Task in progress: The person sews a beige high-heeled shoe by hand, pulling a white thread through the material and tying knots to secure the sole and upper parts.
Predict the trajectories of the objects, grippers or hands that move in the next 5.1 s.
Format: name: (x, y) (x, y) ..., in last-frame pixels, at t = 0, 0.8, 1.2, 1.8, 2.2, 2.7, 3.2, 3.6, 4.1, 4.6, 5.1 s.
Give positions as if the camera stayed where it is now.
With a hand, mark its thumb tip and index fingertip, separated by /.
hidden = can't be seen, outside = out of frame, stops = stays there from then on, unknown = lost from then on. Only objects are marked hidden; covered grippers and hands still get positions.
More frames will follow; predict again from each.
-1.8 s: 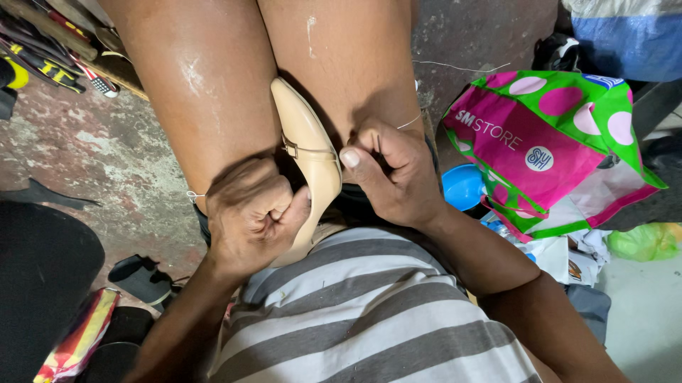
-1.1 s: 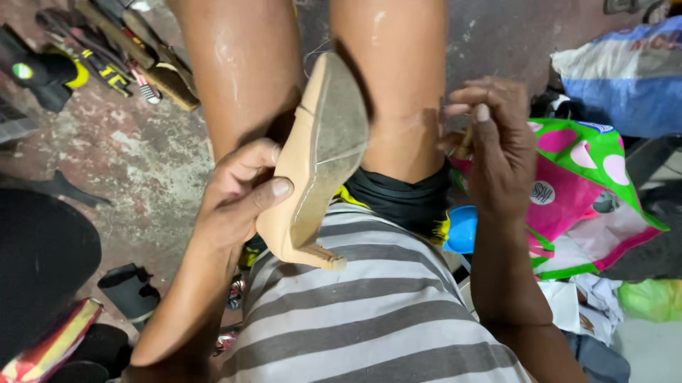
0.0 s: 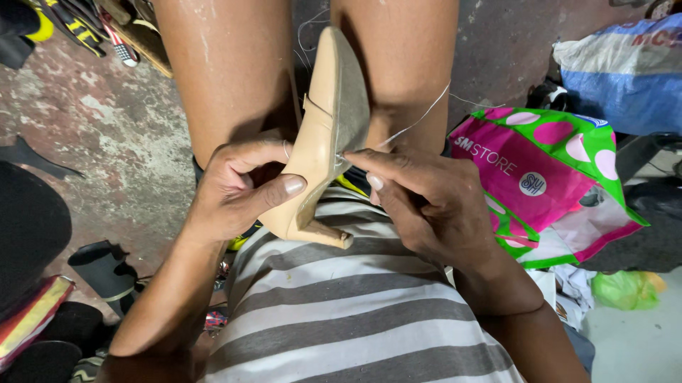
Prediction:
beige high-heeled shoe: (322, 144) (324, 130) (329, 123) (325, 122) (324, 120) (316, 130) (305, 168) (297, 138) (293, 130) (300, 126) (307, 132)
white thread: (421, 117) (416, 101) (311, 162) (309, 161) (310, 157) (236, 143) (268, 166) (470, 117) (465, 119) (460, 104) (432, 117)
stitching awl: (352, 157) (355, 140) (357, 138) (353, 136) (358, 134) (364, 132) hidden hidden hidden hidden hidden
left hand: (300, 183)/(309, 160) (318, 204)/(317, 160) (322, 196)/(322, 164) (318, 190)/(323, 161) (318, 188)/(321, 158) (153, 114)/(166, 136) (246, 161)/(251, 163) (280, 126)/(296, 124) (279, 127)/(294, 123) (289, 135)/(301, 120) (295, 136)/(299, 141)
right hand: (374, 180)/(352, 152) (387, 151)/(354, 135) (381, 150)/(356, 137) (367, 143)/(358, 136) (352, 136)/(360, 133) (374, 133)/(363, 128) (358, 160)/(345, 154) (366, 162)/(350, 150) (367, 169)/(355, 156) (361, 163)/(364, 143) (351, 142)/(383, 131)

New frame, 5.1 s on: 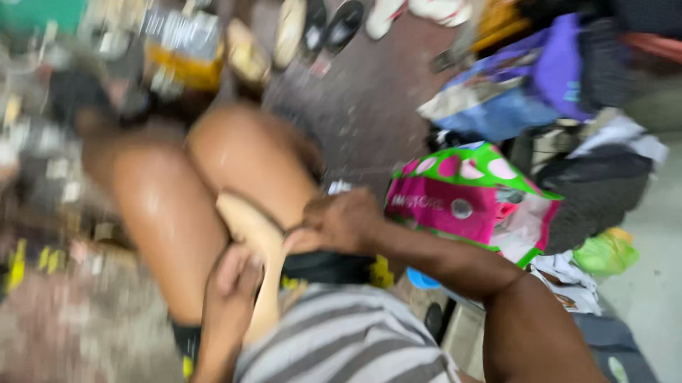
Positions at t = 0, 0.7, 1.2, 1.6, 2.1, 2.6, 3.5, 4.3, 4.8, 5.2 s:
beige high-heeled shoe: (262, 253) (238, 231) (238, 231) (238, 231) (238, 231) (244, 224) (258, 262) (253, 260) (253, 254) (242, 252)
white thread: (349, 197) (306, 248) (273, 256) (289, 256) (391, 185) (382, 208) (301, 250) (222, 285) (299, 252) (285, 254)
stitching awl: hidden (309, 243) (316, 254) (325, 252) hidden hidden (329, 247) (298, 252) (322, 261) (307, 258)
left hand: (255, 261)/(260, 262) (296, 255)/(286, 236) (252, 251)/(247, 240) (248, 257)/(255, 239) (291, 270)/(268, 211) (295, 273)/(268, 207) (228, 271)/(229, 264) (192, 253)/(190, 245) (254, 268)/(241, 281) (228, 266)/(226, 272)
right hand: (295, 247)/(316, 226) (306, 245)/(329, 235) (295, 267)/(291, 256) (317, 266)/(318, 265) (283, 263)/(283, 256) (509, 129)/(517, 129) (320, 255)/(303, 232) (270, 274)/(271, 233) (304, 283)/(306, 204) (288, 277)/(285, 237)

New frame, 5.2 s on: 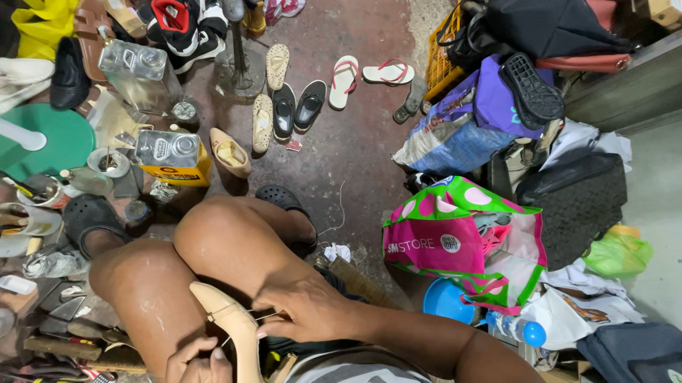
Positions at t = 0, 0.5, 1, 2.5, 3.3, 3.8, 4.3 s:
beige high-heeled shoe: (234, 328) (234, 329) (242, 335) (223, 339) (222, 326) (237, 305) (240, 299)
white thread: (266, 316) (337, 215) (271, 264) (204, 367) (237, 271) (242, 254) (230, 333)
stitching awl: (279, 313) (289, 299) hidden (181, 373) (209, 327) (235, 296) (230, 297)
left hand: (219, 345)/(219, 351) (237, 342)/(232, 342) (245, 349)/(240, 365) outside/(197, 375) (215, 376)/(207, 354) (250, 359)/(221, 330) (244, 354)/(229, 327)
right hand: (263, 336)/(255, 299) (269, 278)/(268, 290) (229, 319)/(241, 318) (209, 358)/(173, 365) (247, 314)/(205, 321) (256, 285)/(227, 292) (247, 288)/(224, 298)

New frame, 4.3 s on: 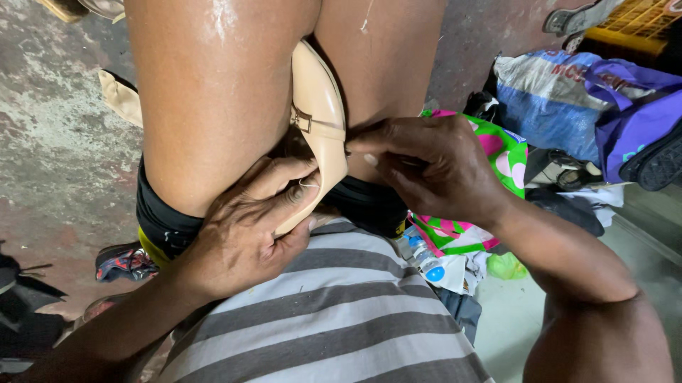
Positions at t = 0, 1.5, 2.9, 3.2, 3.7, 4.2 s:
beige high-heeled shoe: (322, 138) (312, 182) (300, 151) (307, 148) (311, 149) (298, 109)
white thread: (309, 185) hidden (419, 90) (428, 68) (360, 144) (379, 156)
stitching awl: (354, 152) (358, 170) (340, 149) (346, 152) (382, 133) (381, 166)
right hand: (377, 158)/(354, 150) (369, 176)/(353, 167) (355, 160)/(343, 146) (345, 156)/(354, 143) (375, 134)/(406, 135) (375, 167)/(403, 170)

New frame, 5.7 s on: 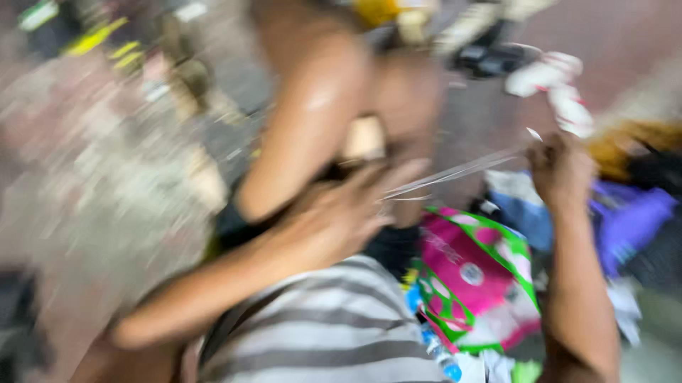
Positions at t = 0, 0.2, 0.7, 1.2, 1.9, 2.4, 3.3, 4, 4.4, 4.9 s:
beige high-heeled shoe: (362, 147) (309, 208) (342, 203) (339, 213) (337, 197) (353, 196) (362, 185) (355, 181) (357, 194) (300, 271)
white thread: (448, 176) (428, 227) (378, 222) (378, 210) (280, 206) (264, 182) (412, 185) (402, 165) (448, 167) (353, 225)
stitching awl: hidden hidden hidden (397, 214) (374, 201) (396, 225) (418, 195) (403, 200) (396, 204) (422, 196)
left hand: (371, 228)/(399, 169) (340, 259)/(348, 202) (366, 233)/(375, 170) (309, 214)/(319, 199) (236, 196)/(218, 217) (334, 207)/(311, 218) (341, 205)/(336, 199) (344, 217)/(330, 224) (353, 243)/(343, 211) (276, 290)/(286, 237)
right hand: (529, 155)/(537, 158) (530, 174)/(543, 170) (388, 227)/(390, 205) (396, 215)/(391, 194) (339, 214)/(357, 181) (365, 239)/(391, 169) (431, 169)/(420, 182) (362, 181)/(370, 195) (396, 169)/(391, 184) (427, 199)/(405, 180)

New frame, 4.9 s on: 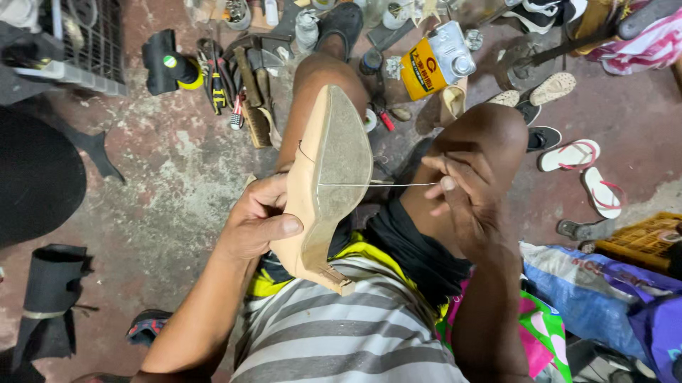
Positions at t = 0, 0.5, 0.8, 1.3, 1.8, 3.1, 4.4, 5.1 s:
beige high-heeled shoe: (325, 189) (341, 199) (346, 195) (352, 185) (360, 177) (355, 173) stops
white thread: (378, 185) (368, 245) (451, 203) (368, 197) (347, 206) (291, 181) (352, 182) hidden
stitching awl: (448, 176) (408, 232) (364, 201) (375, 193) (379, 189) (402, 188) (397, 185) (384, 178)
left hand: (296, 223)/(317, 182) (309, 233)/(329, 200) (317, 233)/(336, 204) (336, 228)/(345, 199) (342, 244)/(352, 199) (254, 158)/(249, 167) (339, 187)/(336, 175) (350, 178)/(358, 182)
right hand: (451, 177)/(434, 160) (393, 215)/(383, 200) (380, 214)/(369, 196) (402, 208)/(382, 188) (401, 196)/(385, 185) (406, 191)/(400, 184) (403, 186)/(396, 183) (397, 185)/(383, 173)

